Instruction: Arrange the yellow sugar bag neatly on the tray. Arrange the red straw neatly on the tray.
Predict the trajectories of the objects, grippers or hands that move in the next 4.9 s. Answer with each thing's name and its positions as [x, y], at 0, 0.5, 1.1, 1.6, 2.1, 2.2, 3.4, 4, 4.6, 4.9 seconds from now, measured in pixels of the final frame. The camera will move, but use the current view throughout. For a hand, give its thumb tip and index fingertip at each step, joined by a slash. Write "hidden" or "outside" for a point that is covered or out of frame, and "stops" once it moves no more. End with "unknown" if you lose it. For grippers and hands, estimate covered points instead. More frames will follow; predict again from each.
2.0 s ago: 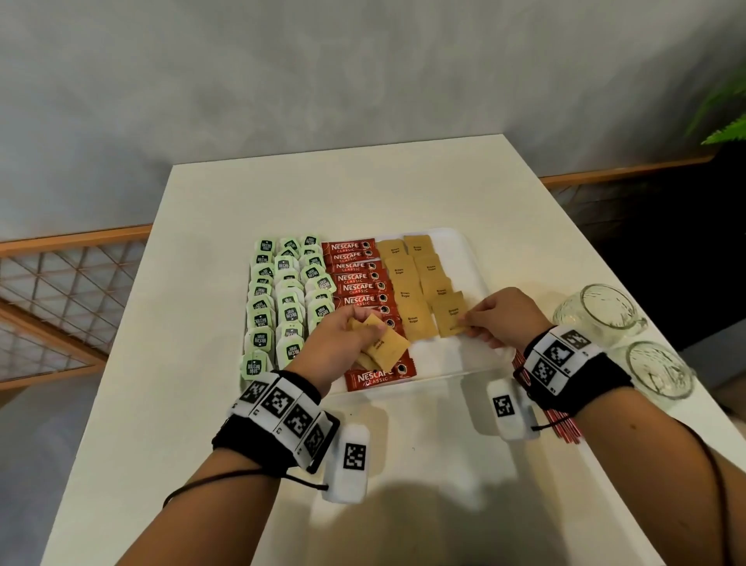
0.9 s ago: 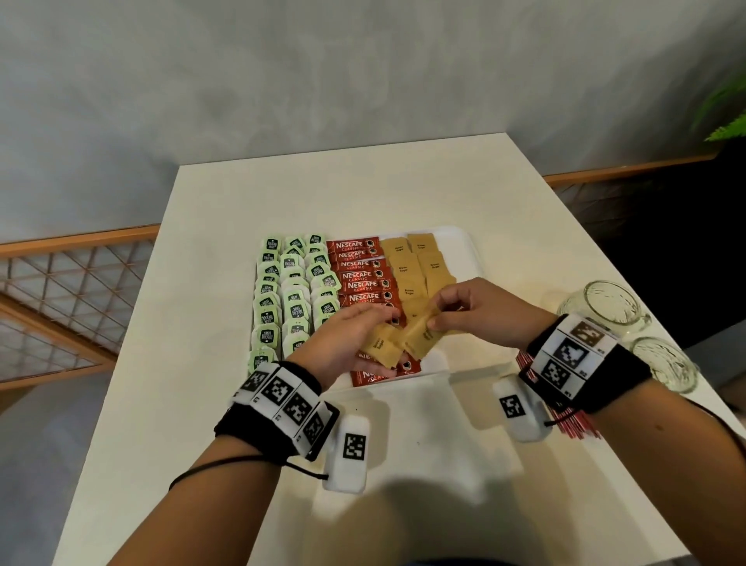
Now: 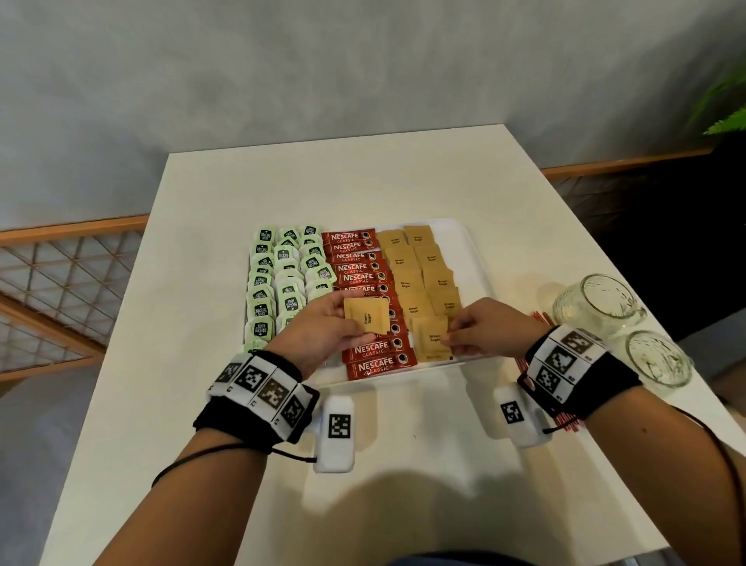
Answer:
yellow sugar packet: [367, 315] [391, 317] [470, 325] [463, 339] stops
bunch of red straws: [563, 408] [563, 408] [563, 408] [641, 421] [713, 434] outside [613, 536] [550, 536] [532, 475] [528, 464]
bunch of red straws: [572, 417] [572, 417] [572, 417] [605, 419] [625, 420] [644, 427] [484, 438] [459, 428] stops
left hand: [364, 332]/[366, 298] [380, 335]/[384, 305] [403, 319]/[405, 301] [414, 338]/[419, 322] [521, 384]/[511, 381] [538, 381]/[518, 383] [450, 407]/[441, 392] [422, 386]/[418, 373] [428, 331]/[437, 337] [427, 319]/[434, 325]
right hand: [442, 339]/[450, 348] [421, 290]/[427, 300] [480, 326]/[484, 329] [471, 337]/[481, 346] [563, 347]/[561, 354] [566, 353]/[564, 356] [465, 431]/[457, 408] [429, 355]/[448, 385] [429, 387]/[460, 263] [421, 406]/[436, 272]

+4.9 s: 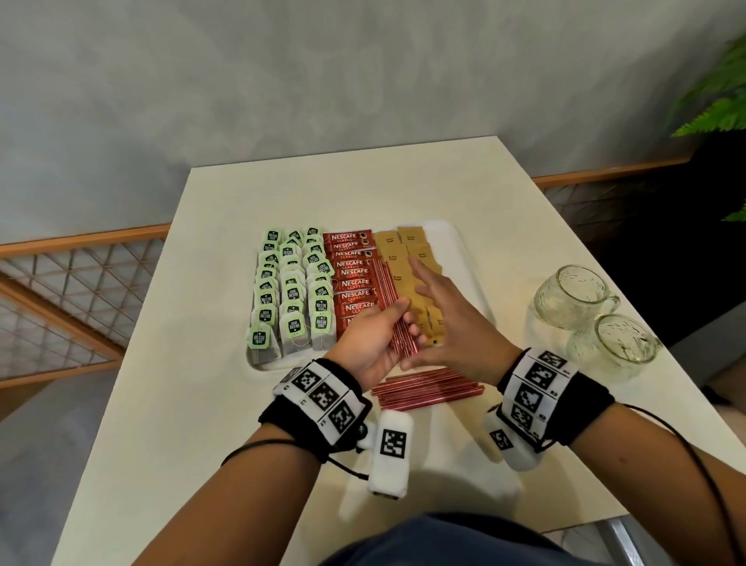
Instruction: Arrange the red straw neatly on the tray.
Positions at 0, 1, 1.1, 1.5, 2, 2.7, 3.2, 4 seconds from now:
bunch of red straws: [394, 308] [428, 338] [432, 343] [416, 323] [433, 336] [389, 300] [396, 302] [436, 288]
left hand: [408, 300]/[414, 305] [437, 359]/[427, 367] [444, 361]/[436, 368] [398, 287]/[415, 313] [454, 349]/[446, 359] [413, 297]/[415, 302] [418, 291]/[417, 302] [446, 297]/[432, 294]
right hand: [399, 373]/[412, 256] [442, 274]/[413, 286] [430, 285]/[415, 314] [437, 285]/[468, 316] [415, 287]/[439, 314] [412, 335]/[434, 221] [398, 357]/[399, 245] [439, 279]/[432, 291]

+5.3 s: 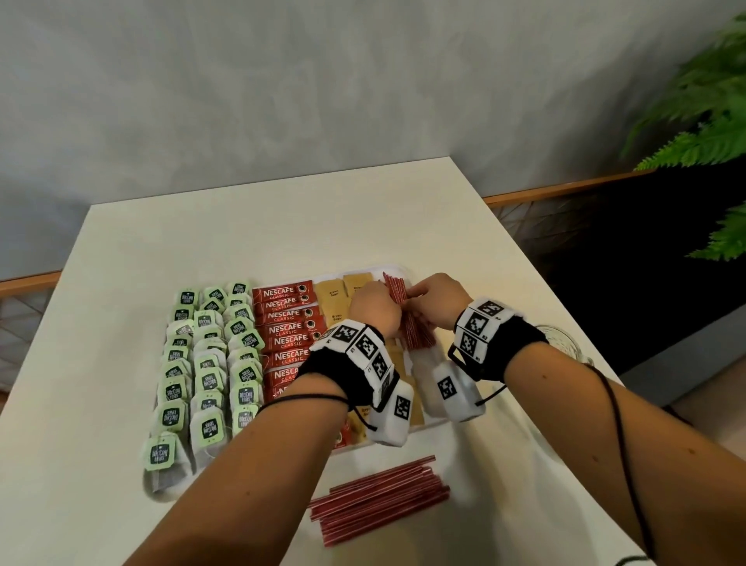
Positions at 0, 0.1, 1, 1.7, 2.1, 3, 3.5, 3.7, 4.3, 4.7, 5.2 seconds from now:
bunch of red straws: [379, 499] [379, 499] [379, 499] [379, 499] [379, 499] [390, 507] [395, 507] [391, 507] [382, 467] [354, 425] [377, 410]
left hand: [397, 314]/[392, 316] [396, 316]/[389, 312] [422, 350]/[395, 284] [422, 347]/[394, 278] [404, 353]/[380, 283] [358, 512]/[354, 493] [373, 535]/[361, 499] [379, 532]/[362, 503] [388, 495]/[379, 512] [382, 424]/[376, 442] [392, 438]/[385, 457]
right hand: [404, 304]/[402, 311] [409, 301]/[406, 294] [414, 342]/[402, 301] [415, 349]/[404, 284] [418, 359]/[408, 289] [405, 520]/[401, 497] [391, 542]/[402, 516] [386, 536]/[402, 527] [411, 457]/[384, 399] [353, 550]/[372, 374] [358, 462]/[388, 343]

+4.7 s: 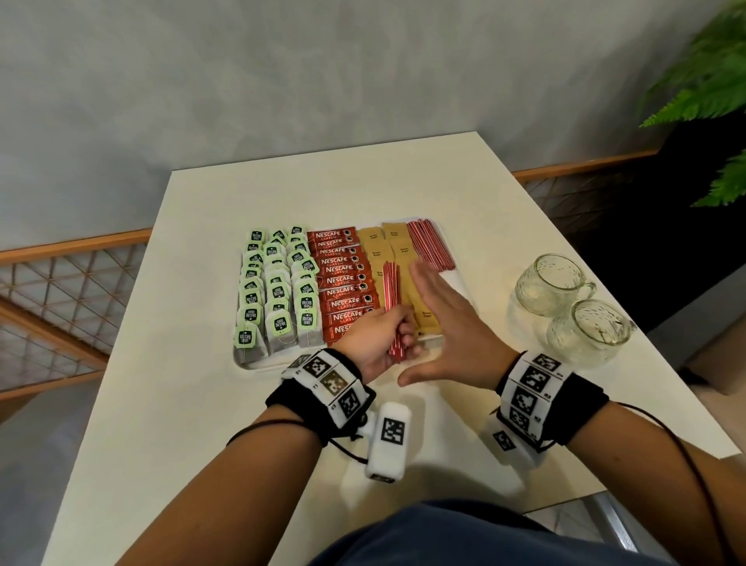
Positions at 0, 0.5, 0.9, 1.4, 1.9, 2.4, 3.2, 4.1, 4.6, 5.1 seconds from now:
bunch of red straws: [394, 310] [412, 300] [423, 321] [426, 315] [426, 324] [433, 319] [460, 271] [455, 297] [454, 297] [442, 266]
left hand: [416, 312]/[411, 318] [423, 321]/[419, 330] [434, 337]/[422, 349] [439, 314]/[417, 321] [440, 333]/[431, 341] [434, 336]/[424, 353] [477, 291]/[460, 306] [456, 298]/[433, 251] [466, 318]/[440, 261] [410, 326]/[359, 259]
right hand: [395, 379]/[411, 262] [400, 319]/[422, 246] [445, 275]/[422, 265] [446, 280]/[460, 318] [439, 287]/[456, 320] [454, 255]/[426, 259] [453, 258]/[459, 272] [456, 276]/[454, 250] [454, 301]/[447, 256] [419, 324]/[448, 247]

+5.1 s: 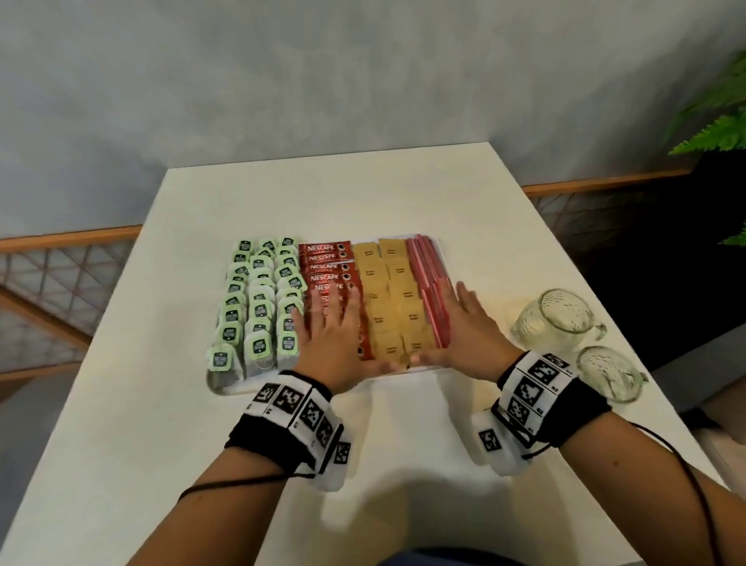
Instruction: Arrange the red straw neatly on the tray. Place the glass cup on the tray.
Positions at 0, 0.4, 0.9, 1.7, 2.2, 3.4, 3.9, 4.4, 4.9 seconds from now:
white tray of tea bags and sachets: [336, 309] [337, 311] [336, 282] [342, 270] stops
textured glass mug: [555, 322] [555, 322] [555, 322] [555, 322] [555, 322] [555, 323] [509, 261] [483, 233] [493, 225]
textured glass mug: [605, 375] [605, 375] [605, 375] [605, 375] [605, 375] [469, 353] [441, 253] [441, 253] [457, 254]
left hand: [400, 361]/[350, 282] [300, 395]/[223, 305] [301, 356]/[241, 268] [318, 335]/[255, 257] [497, 392]/[466, 313] [456, 370]/[438, 368] [428, 260]/[415, 258] [429, 257]/[415, 252] [446, 256]/[431, 257]
right hand: [409, 359]/[448, 274] [386, 385]/[448, 283] [376, 349]/[438, 256] [394, 326]/[455, 240] [589, 322]/[612, 319] [587, 308]/[590, 319] [538, 243]/[527, 259] [509, 218]/[505, 235] [497, 249]/[497, 221]

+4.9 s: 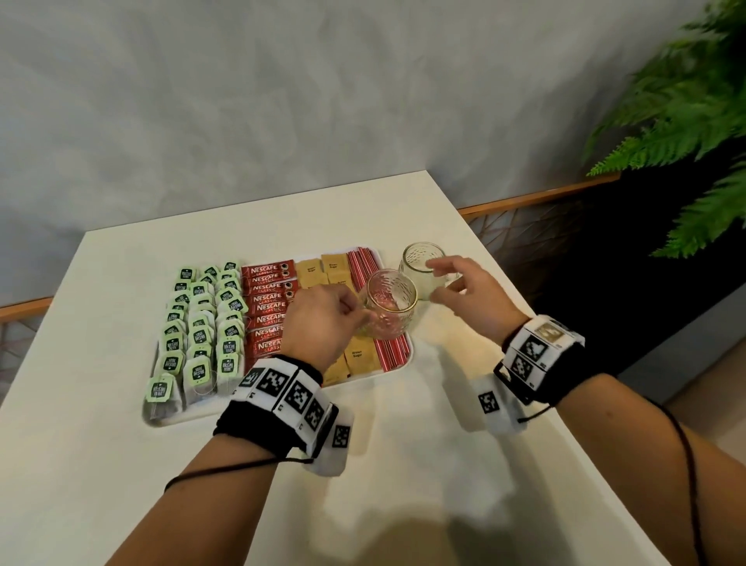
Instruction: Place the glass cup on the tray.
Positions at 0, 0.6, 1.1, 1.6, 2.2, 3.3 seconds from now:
textured glass mug: [389, 303] [438, 331] [424, 332] [436, 311] [441, 313] [436, 308]
left hand: [376, 309]/[361, 311] [402, 367]/[410, 294] [437, 372]/[416, 309] [455, 336]/[415, 286] [447, 333]/[419, 295] [423, 327]/[392, 287]
right hand: [430, 292]/[427, 263] [451, 365]/[433, 301] [457, 357]/[441, 302] [466, 314]/[469, 314] [470, 301]/[467, 301] [477, 286]/[454, 281]

